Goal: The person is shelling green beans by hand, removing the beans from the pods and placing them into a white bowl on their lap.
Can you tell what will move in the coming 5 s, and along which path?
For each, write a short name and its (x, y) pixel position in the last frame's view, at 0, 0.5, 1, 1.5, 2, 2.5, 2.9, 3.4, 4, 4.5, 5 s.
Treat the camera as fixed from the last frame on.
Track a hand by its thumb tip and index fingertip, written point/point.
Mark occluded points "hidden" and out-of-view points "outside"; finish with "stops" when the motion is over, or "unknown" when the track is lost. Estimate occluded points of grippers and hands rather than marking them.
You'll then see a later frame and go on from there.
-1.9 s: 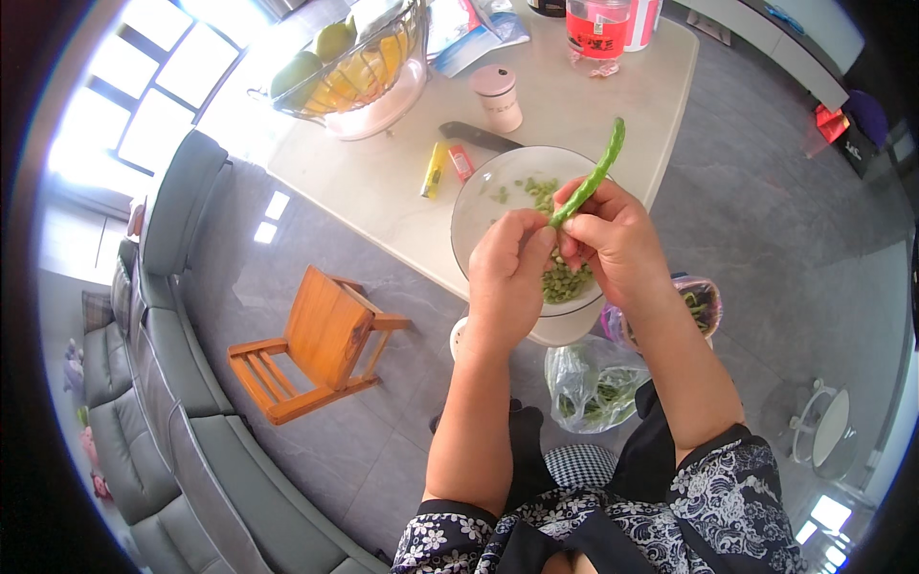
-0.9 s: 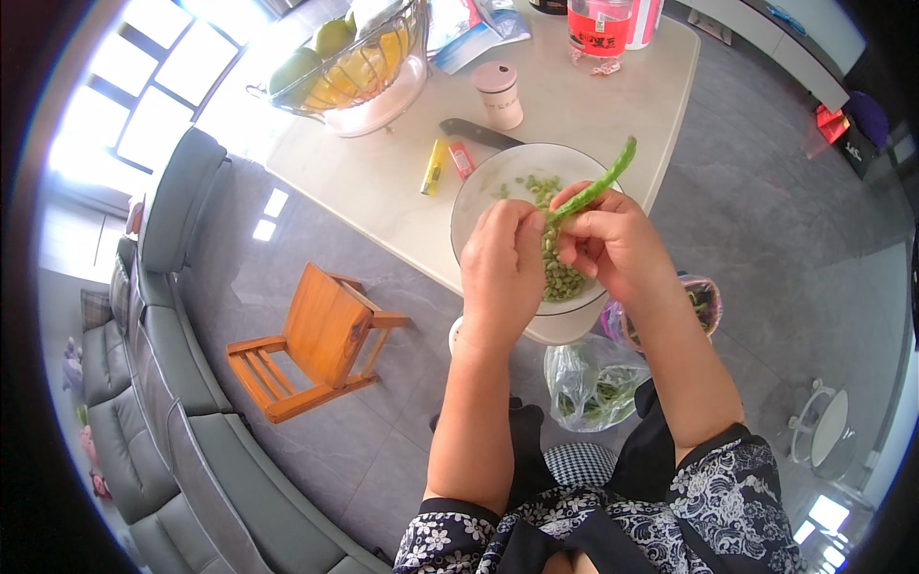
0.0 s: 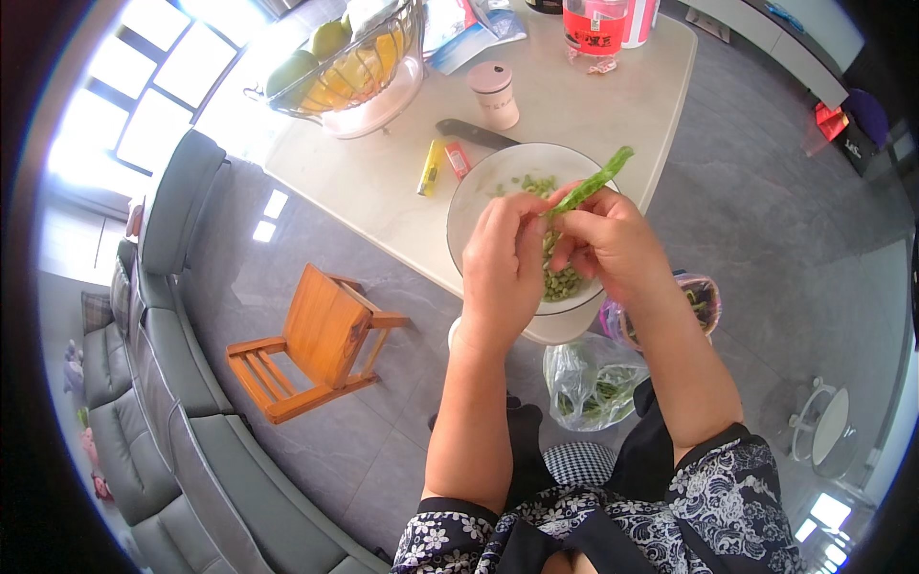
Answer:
long green bean pod: (592, 185) (592, 187) (598, 183) (606, 190) (612, 178) (605, 178) (606, 182) (598, 174) (602, 185) (612, 183) (610, 190)
left hand: (534, 221)/(536, 208) (543, 224)/(541, 209) (529, 229)/(526, 221) (530, 221)/(535, 221) (548, 223)/(549, 231) (543, 219)/(544, 224) (535, 219)/(534, 218) (541, 221)/(545, 213) (519, 221)/(518, 210) (530, 226)/(529, 222) (533, 222)/(532, 227)

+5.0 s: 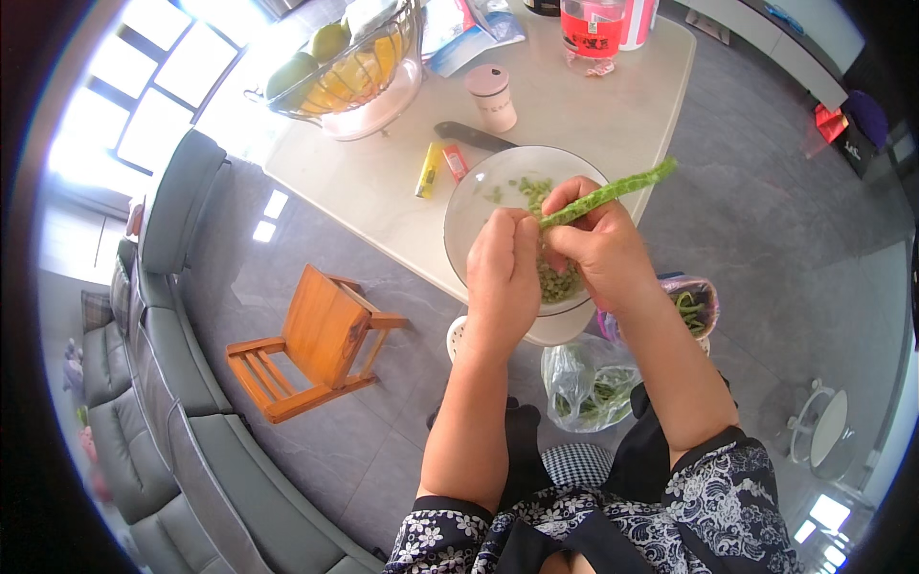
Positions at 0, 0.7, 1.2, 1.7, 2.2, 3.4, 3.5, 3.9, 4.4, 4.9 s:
long green bean pod: (607, 192) (618, 186) (611, 190) (590, 183) (601, 182) (613, 193) (613, 191) (614, 191) (612, 197) (617, 200)
right hand: (548, 230)/(551, 209) (558, 224)/(558, 209) (565, 220)/(558, 207) (567, 208)/(550, 200) (556, 226)/(553, 205) (560, 219)/(559, 202) (557, 222)/(558, 202) (549, 230)/(550, 212) (549, 220)/(546, 210) (552, 229)/(546, 217)

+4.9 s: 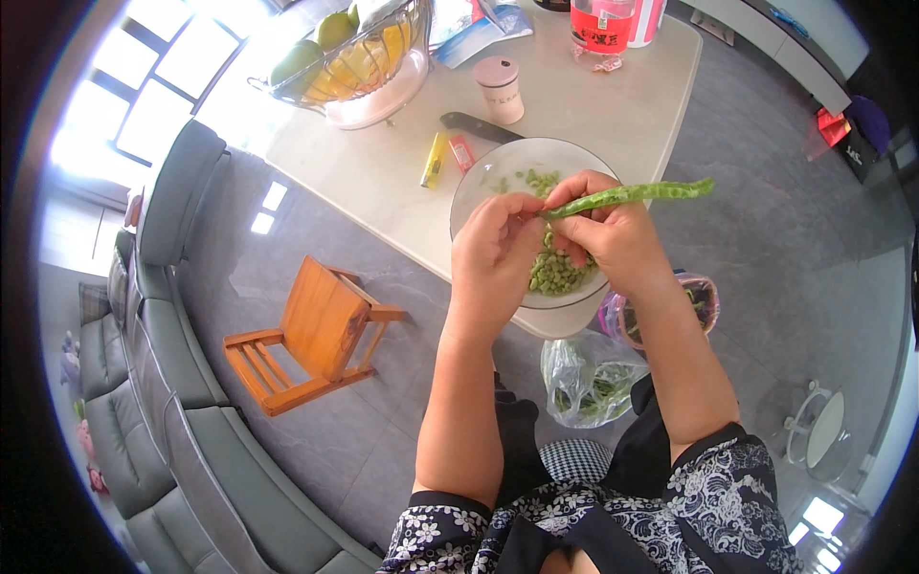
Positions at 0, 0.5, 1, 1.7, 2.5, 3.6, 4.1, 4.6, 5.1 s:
long green bean pod: (626, 194) (639, 188) (711, 262) hidden hidden hidden hidden hidden hidden
left hand: (532, 221)/(534, 208) (517, 241)/(520, 225) (547, 298)/(553, 288) (559, 378)/(565, 339) (560, 360)/(552, 343) (576, 379)/(579, 363) (566, 362)/(571, 348) (563, 359)/(568, 347) (558, 350)/(560, 334)
right hand: (561, 221)/(555, 209) (588, 225)/(578, 212) (679, 280)/(675, 282) (633, 341)/(633, 347) (614, 373)/(614, 363) (609, 379)/(608, 376) (624, 383)/(624, 381) (596, 371)/(598, 362) (614, 373)/(607, 358)

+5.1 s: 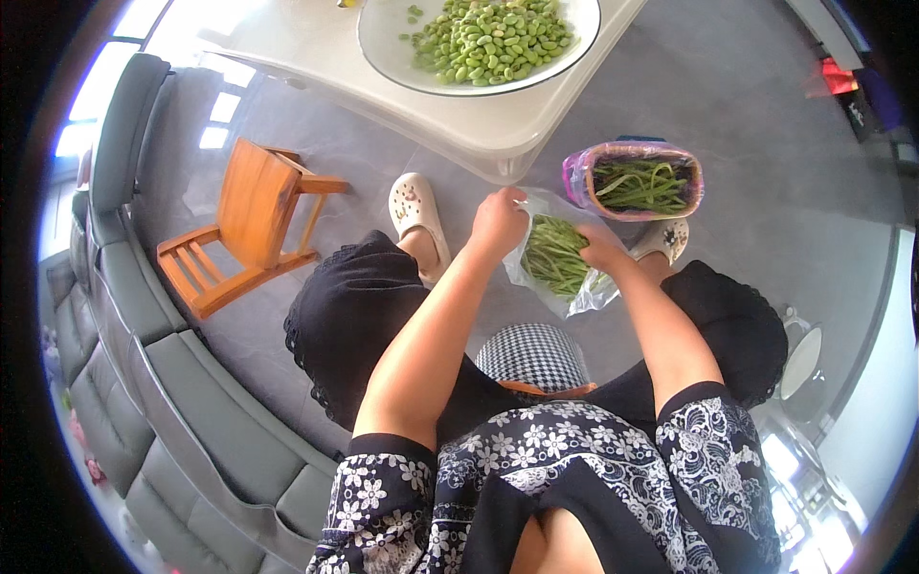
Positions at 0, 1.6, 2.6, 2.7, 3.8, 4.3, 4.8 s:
bunch of green bean pods: hidden (563, 173) (434, 45) (435, 45) (458, 36) (447, 26) (460, 25)
left hand: (516, 211)/(518, 194) (506, 63)/(561, 58) (497, 43)/(484, 29) (498, 43)/(484, 30) (502, 18)/(501, 19) (478, 18)/(475, 14) (477, 25)/(466, 19)
right hand: (582, 250)/(575, 232) (651, 164)/(637, 105) (525, 20)/(518, 19) (526, 22)/(519, 21) (539, 6)/(533, 6) outside/(506, 5) (504, 6)/(492, 3)

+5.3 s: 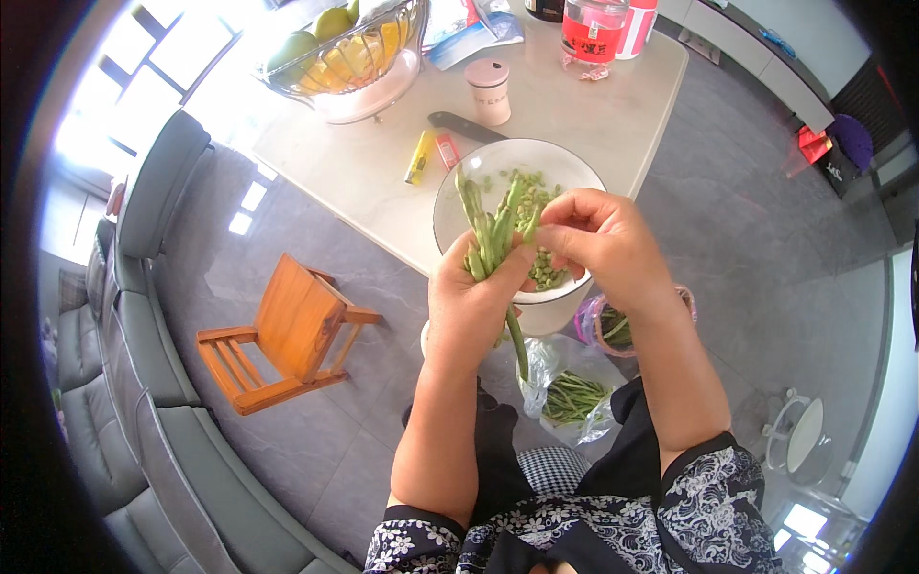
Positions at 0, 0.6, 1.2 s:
right hand: (543, 234)/(539, 232) (556, 226)/(550, 214) (562, 217)/(551, 208)

